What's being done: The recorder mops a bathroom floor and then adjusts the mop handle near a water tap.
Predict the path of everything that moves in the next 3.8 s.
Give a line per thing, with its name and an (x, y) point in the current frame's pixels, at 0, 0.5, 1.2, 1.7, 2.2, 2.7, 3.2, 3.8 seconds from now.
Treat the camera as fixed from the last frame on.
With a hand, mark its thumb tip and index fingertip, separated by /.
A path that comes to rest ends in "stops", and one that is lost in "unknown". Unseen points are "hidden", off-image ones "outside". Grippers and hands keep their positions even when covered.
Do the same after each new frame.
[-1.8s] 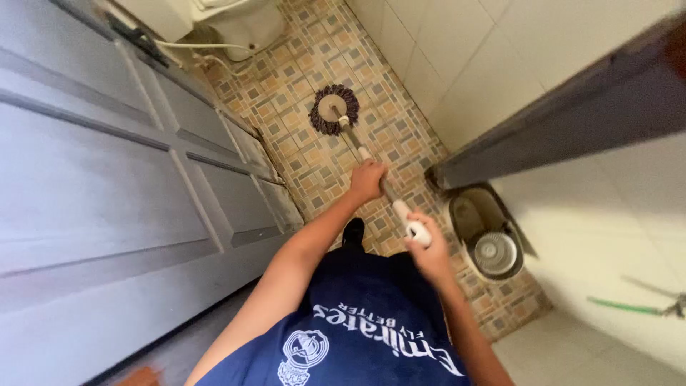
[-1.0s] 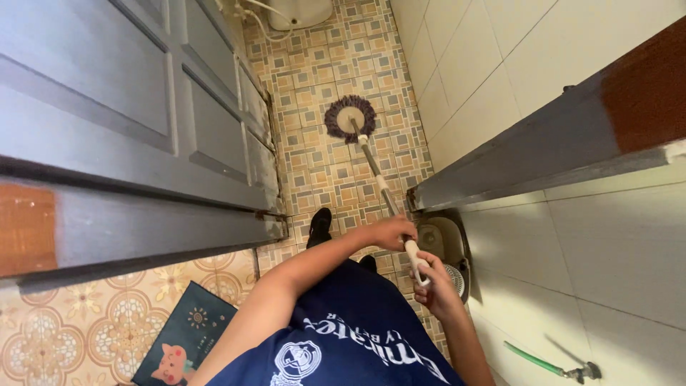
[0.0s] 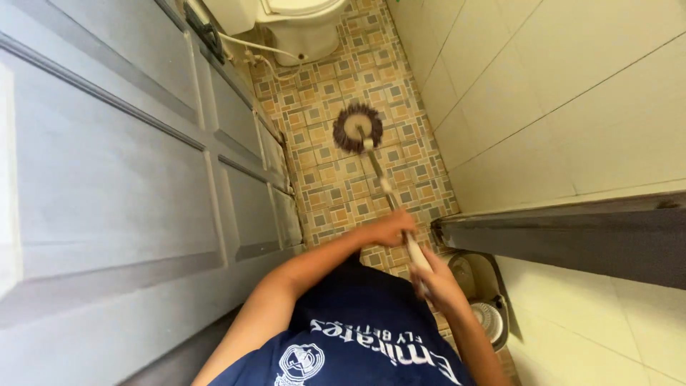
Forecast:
spin mop with round purple head: (385, 184) (369, 154) (378, 190) (431, 279) (385, 198) (457, 245) (419, 146) (449, 216)
left hand: (407, 241)/(414, 236) (385, 219)/(391, 211) (395, 234)/(396, 222) (473, 336)/(471, 324) (414, 254)/(411, 227) (473, 344)/(495, 331) (424, 207)/(431, 190) (464, 289)/(474, 280)
right hand: (411, 269)/(412, 247) (401, 230)/(399, 218) (399, 264)/(395, 242) (502, 376)/(488, 346) (424, 267)/(420, 247) (513, 368)/(509, 349) (426, 211)/(430, 200) (510, 309)/(497, 296)

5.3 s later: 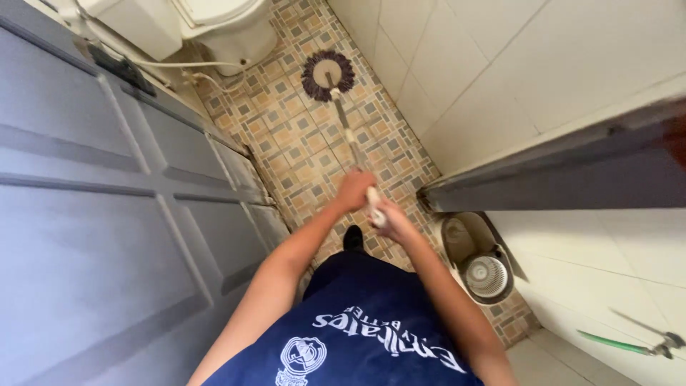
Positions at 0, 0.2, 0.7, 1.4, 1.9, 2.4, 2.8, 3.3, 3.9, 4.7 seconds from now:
spin mop with round purple head: (349, 136) (358, 159) (316, 91) (313, 40) (300, 5) outside outside outside outside (314, 3)
left hand: (375, 193)/(376, 185) (393, 229)/(397, 217) (345, 158)/(347, 133) (355, 95)/(355, 82) (337, 65)/(339, 56) (295, 5)/outside outside outside (337, 37)/(342, 25) (356, 66)/(356, 60)
right hand: (377, 201)/(372, 196) (405, 233)/(400, 232) (339, 151)/(338, 140) (356, 90)/(352, 91) (345, 57)/(343, 62) outside outside outside (337, 6)/(341, 12) (361, 40)/(357, 52)

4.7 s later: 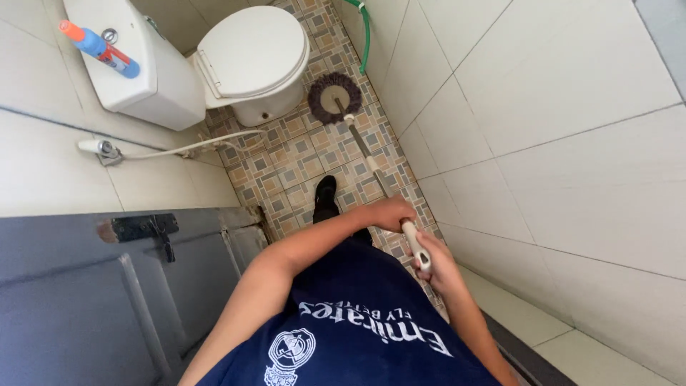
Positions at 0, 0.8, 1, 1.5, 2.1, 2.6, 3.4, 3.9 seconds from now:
spin mop with round purple head: (372, 163) (337, 90) (333, 92) (320, 51) (370, 132) (385, 172) (361, 220) (346, 214)
left hand: (407, 231)/(408, 224) (365, 159)/(367, 149) (364, 159)/(368, 151) (340, 113)/(344, 97) (397, 195)/(402, 180) (409, 241)/(413, 226) (378, 288)/(382, 272) (360, 261)/(364, 241)
right hand: (421, 234)/(412, 230) (378, 157)/(373, 159) (364, 153)/(369, 151) (332, 109)/(338, 104) (398, 202)/(400, 187) (426, 249)/(424, 238) (384, 299)/(382, 285) (347, 273)/(348, 267)

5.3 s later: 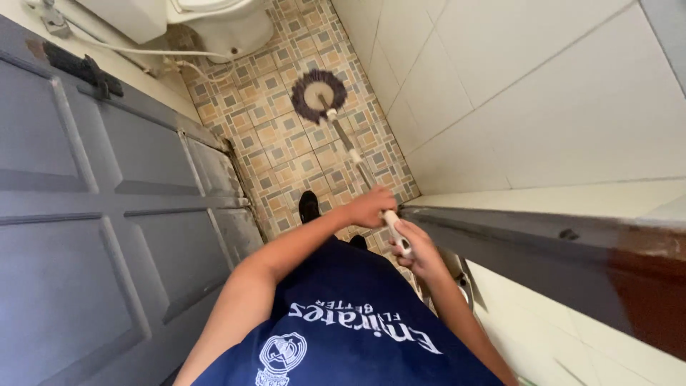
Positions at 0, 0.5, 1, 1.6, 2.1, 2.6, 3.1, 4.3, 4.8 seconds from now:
spin mop with round purple head: (355, 157) (303, 82) (302, 73) (303, 1) outside outside outside outside outside
left hand: (389, 221)/(391, 212) (328, 143)/(328, 133) (338, 146)/(340, 134) (331, 72)/(339, 55) outside outside outside (358, 18)/(362, 5) (327, 33)/(330, 12)
right hand: (397, 222)/(390, 219) (320, 145)/(321, 148) (334, 131)/(336, 126) (341, 60)/(344, 59) outside outside outside outside (314, 12)/(318, 13)

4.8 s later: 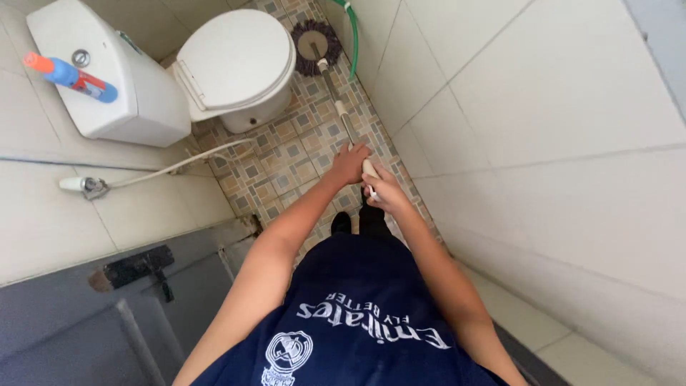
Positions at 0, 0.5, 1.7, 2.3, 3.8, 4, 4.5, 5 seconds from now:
spin mop with round purple head: (340, 108) (364, 173) (415, 222) (403, 229) (407, 244) (427, 283) (409, 274) (405, 341)
left hand: (368, 173)/(371, 152) (402, 238)/(404, 224) (441, 281)/(449, 260) (425, 277)/(433, 269) (435, 296)/(437, 291) (453, 322)/(457, 318) (428, 314)/(430, 304) (422, 362)/(425, 350)
right hand: (361, 176)/(362, 166) (402, 246)/(402, 231) (447, 278)/(441, 261) (439, 318)/(435, 297) (459, 327)/(450, 307) (480, 361)/(470, 337) (436, 349)/(432, 322) outside

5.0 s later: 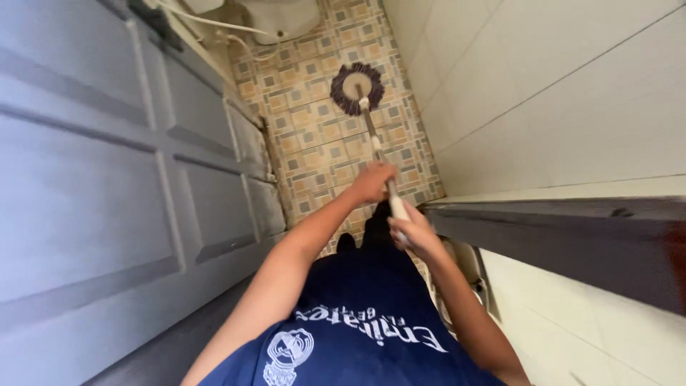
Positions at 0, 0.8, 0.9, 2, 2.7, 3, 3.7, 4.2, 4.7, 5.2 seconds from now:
spin mop with round purple head: (376, 144) (332, 201) (322, 187) (324, 193) (359, 247) (371, 242) (364, 227) (361, 216) (313, 155) (364, 181)
left hand: (390, 191)/(394, 176) (369, 254)/(370, 246) (358, 235)/(357, 228) (357, 239)/(355, 224) (395, 280)/(392, 268) (417, 292)/(412, 271) (396, 276)/(395, 263) (402, 274)/(404, 267) (339, 214)/(340, 188) (399, 257)/(408, 246)
right hand: (391, 220)/(392, 199) (374, 292)/(374, 253) (356, 270)/(354, 235) (357, 248)/(356, 247) (403, 302)/(396, 295) (421, 300)/(413, 288) (397, 292)/(393, 282) (420, 294)/(411, 286) (331, 228)/(332, 223) (411, 271)/(406, 265)

